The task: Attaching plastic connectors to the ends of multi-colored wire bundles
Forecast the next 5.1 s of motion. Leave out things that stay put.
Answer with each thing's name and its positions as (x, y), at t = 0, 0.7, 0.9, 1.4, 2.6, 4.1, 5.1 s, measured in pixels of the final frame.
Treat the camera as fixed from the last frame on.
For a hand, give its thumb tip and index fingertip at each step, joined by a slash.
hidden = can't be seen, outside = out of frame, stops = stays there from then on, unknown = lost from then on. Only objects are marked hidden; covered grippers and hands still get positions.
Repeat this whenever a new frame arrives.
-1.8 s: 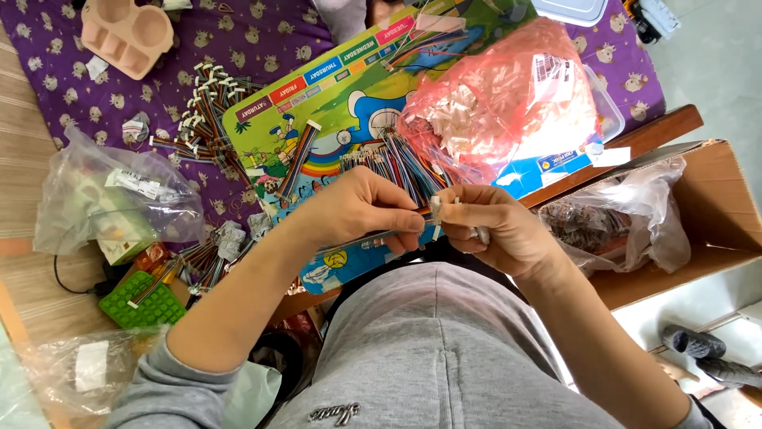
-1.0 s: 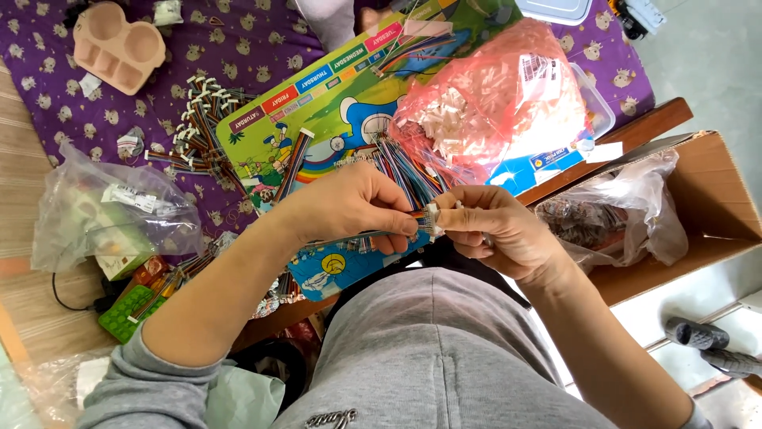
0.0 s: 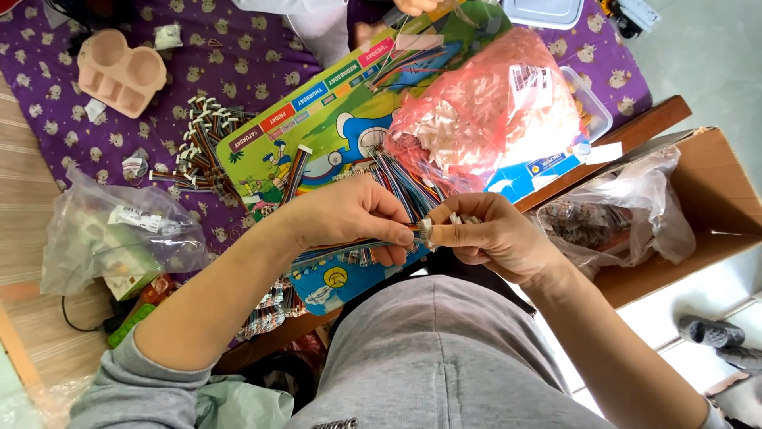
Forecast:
white plastic connector: (426, 230) (422, 235) (423, 237) (423, 240) (430, 226) (427, 234) (411, 225)
handful of white plastic connectors: (464, 219) (459, 224) (457, 226) (460, 228) (467, 219) (461, 228) (445, 224)
left hand: (413, 243)/(417, 247) (411, 251)/(418, 254) (414, 250)/(422, 255) (413, 251)/(421, 255) (405, 209)/(408, 223) (413, 243)/(403, 265) (396, 227)/(397, 243)
right hand: (431, 234)/(430, 230) (427, 237)/(427, 233) (429, 239)/(428, 236) (427, 240)/(426, 237) (430, 228)/(428, 221) (427, 239)/(423, 228) (411, 228)/(413, 225)

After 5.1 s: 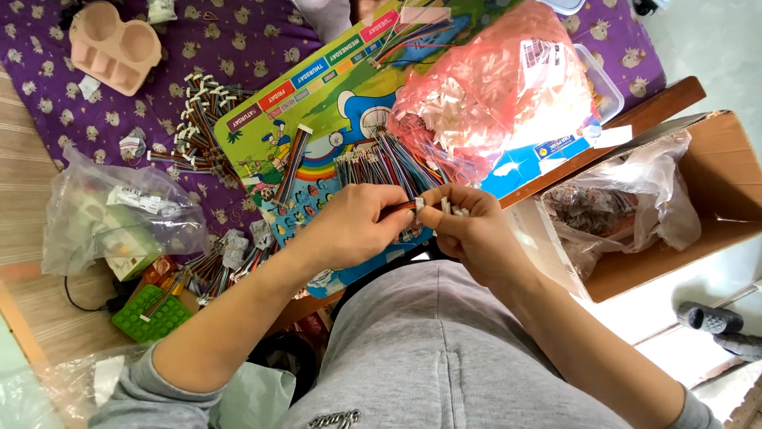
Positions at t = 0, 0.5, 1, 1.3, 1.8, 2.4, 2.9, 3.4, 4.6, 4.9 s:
multi-colored wire bundle: (371, 217) (376, 202) (390, 206) (386, 200) (380, 199) (354, 203) (290, 158) (278, 163) stops
white plastic connector: (419, 209) (439, 193) (448, 198) (446, 195) (440, 193) (416, 196) (315, 132) (303, 132) stops
multi-colored wire bundle: hidden hidden hidden hidden hidden hidden hidden hidden (391, 186) (388, 158)
handful of white plastic connectors: (455, 209) (469, 215) (472, 221) (475, 222) (474, 223) (467, 226) hidden hidden hidden hidden
left hand: (405, 211)/(405, 227) (424, 208)/(424, 207) (422, 201)/(417, 203) (412, 200)/(413, 202) (419, 200)/(423, 197) (414, 203)/(420, 199) (322, 146)/(319, 145) (431, 203)/(420, 205) (385, 194)/(389, 200) (410, 206)/(422, 203)
right hand: (420, 212)/(421, 209) (443, 194)/(439, 193) (444, 199)/(446, 196) (445, 195)/(444, 192) (442, 198)/(438, 195) (432, 200)/(432, 201) (426, 213)/(432, 224) (446, 199)/(466, 187) (415, 202)/(415, 227) (411, 214)/(407, 220)

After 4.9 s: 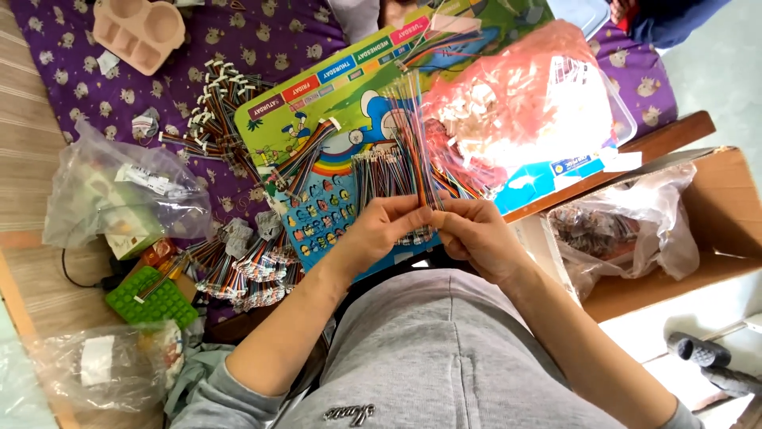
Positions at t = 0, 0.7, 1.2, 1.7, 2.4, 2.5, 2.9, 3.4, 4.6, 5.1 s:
multi-colored wire bundle: (418, 155) (410, 166) (422, 228) (428, 230) (422, 231) (422, 231) (428, 212) (416, 242) (400, 227) (400, 226)
handful of white plastic connectors: hidden hidden hidden hidden hidden hidden (496, 212) (482, 219) (482, 212) (485, 219)
left hand: (440, 204)/(451, 203) (418, 147)/(430, 147) (460, 193)/(456, 213) (462, 205)/(461, 209) (455, 202)/(454, 210) (453, 200)/(454, 211) (447, 194)/(452, 201) (455, 218)/(459, 222) (441, 203)/(447, 205) (468, 227)/(474, 231)
right hand: (432, 214)/(427, 219) (443, 227)/(450, 242) (453, 173)/(448, 178) (462, 163)/(453, 190) (457, 165)/(448, 189) (459, 158)/(444, 182) (491, 187)/(451, 166) (466, 199)/(450, 185) (463, 176)/(457, 178) (460, 199)/(455, 191)

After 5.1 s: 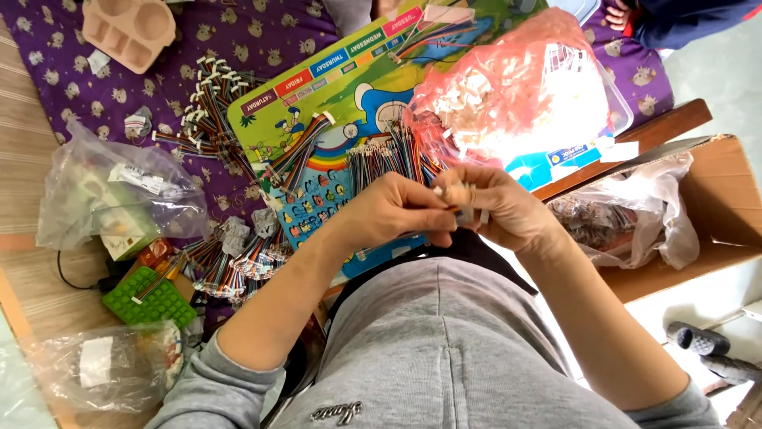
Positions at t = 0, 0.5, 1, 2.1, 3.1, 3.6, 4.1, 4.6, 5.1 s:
white plastic connector: (439, 192) (456, 206) (459, 202) (459, 210) (459, 209) (462, 212) (460, 214) stops
handful of white plastic connectors: (473, 214) (506, 222) (513, 223) (511, 234) (513, 236) (507, 207) (514, 232) (516, 234) (500, 208)
left hand: (453, 223)/(459, 226) (439, 225)/(440, 227) (445, 221)/(446, 226) (444, 226)/(451, 232) stops
right hand: (447, 195)/(442, 187) (463, 207)/(458, 201) (465, 209)/(458, 198) (464, 216)/(455, 203) (464, 213)/(459, 204) (467, 216)/(462, 207) (465, 220)/(459, 210) stops

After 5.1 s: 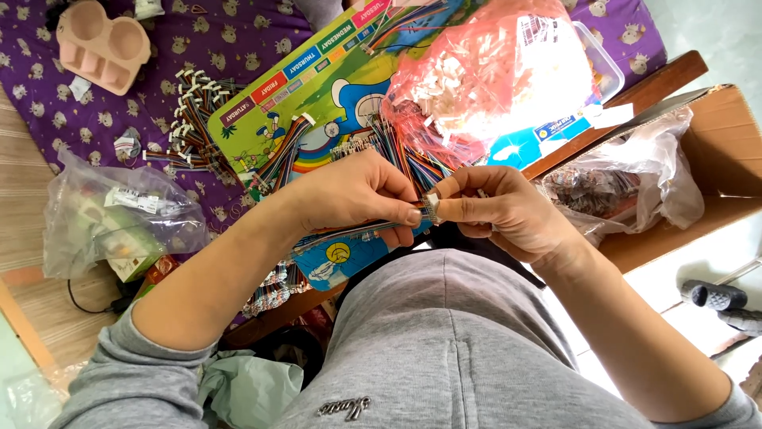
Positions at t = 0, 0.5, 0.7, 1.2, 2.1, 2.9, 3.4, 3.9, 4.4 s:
multi-colored wire bundle: (363, 226) (366, 228) (367, 229) (370, 218) (375, 212) (367, 231) (366, 233) (375, 217) (284, 151)
white plastic connector: (432, 206) (429, 198) (428, 202) (428, 203) (421, 195) (427, 202) (426, 206) (416, 189) (305, 109)
left hand: (419, 222)/(430, 226) (421, 216)/(428, 224) (423, 216)/(430, 225) (414, 206)/(420, 225) (402, 205)/(396, 220) (398, 199)/(406, 200) (398, 200)/(406, 201) (385, 184)/(392, 186) (411, 201)/(415, 198)
right hand: (438, 210)/(435, 201) (433, 202)/(436, 195) (432, 207)/(435, 197) (424, 208)/(431, 199) (415, 196)/(418, 190) (426, 206)/(424, 196) (425, 209)/(423, 199) (432, 185)/(430, 181) (460, 210)/(470, 200)

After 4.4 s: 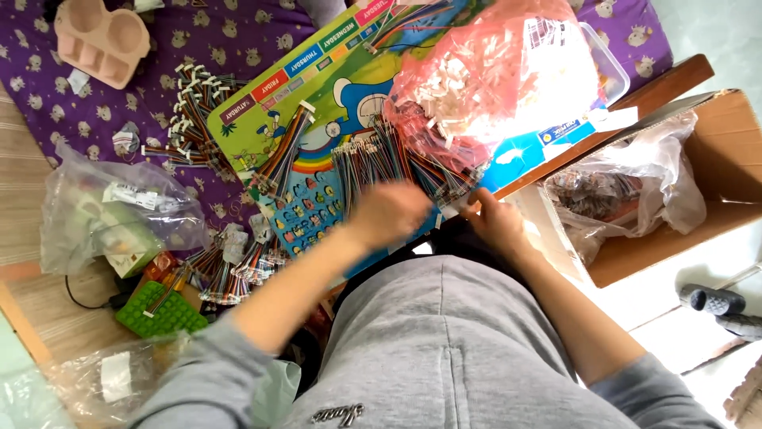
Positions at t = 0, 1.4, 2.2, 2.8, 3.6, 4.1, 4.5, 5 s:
multi-colored wire bundle: hidden hidden hidden hidden (374, 193) (396, 152) (389, 162) (372, 176)
large bunch of multi-colored wires: (433, 169) (446, 141) (403, 173) (376, 178) (358, 176) stops
left hand: (415, 203)/(419, 200) (441, 177)/(458, 157) (411, 163)/(408, 166) (356, 211)/(340, 193) (364, 193)/(374, 189) (400, 205)/(418, 197) (405, 215)/(423, 203) (385, 171)/(401, 171)
right hand: (464, 212)/(474, 202) (470, 117)/(470, 125) (442, 164)/(441, 167) (434, 188)/(425, 180) (393, 210)/(391, 226) (404, 219)/(410, 228) (409, 220)/(416, 228) (405, 234)/(414, 237)

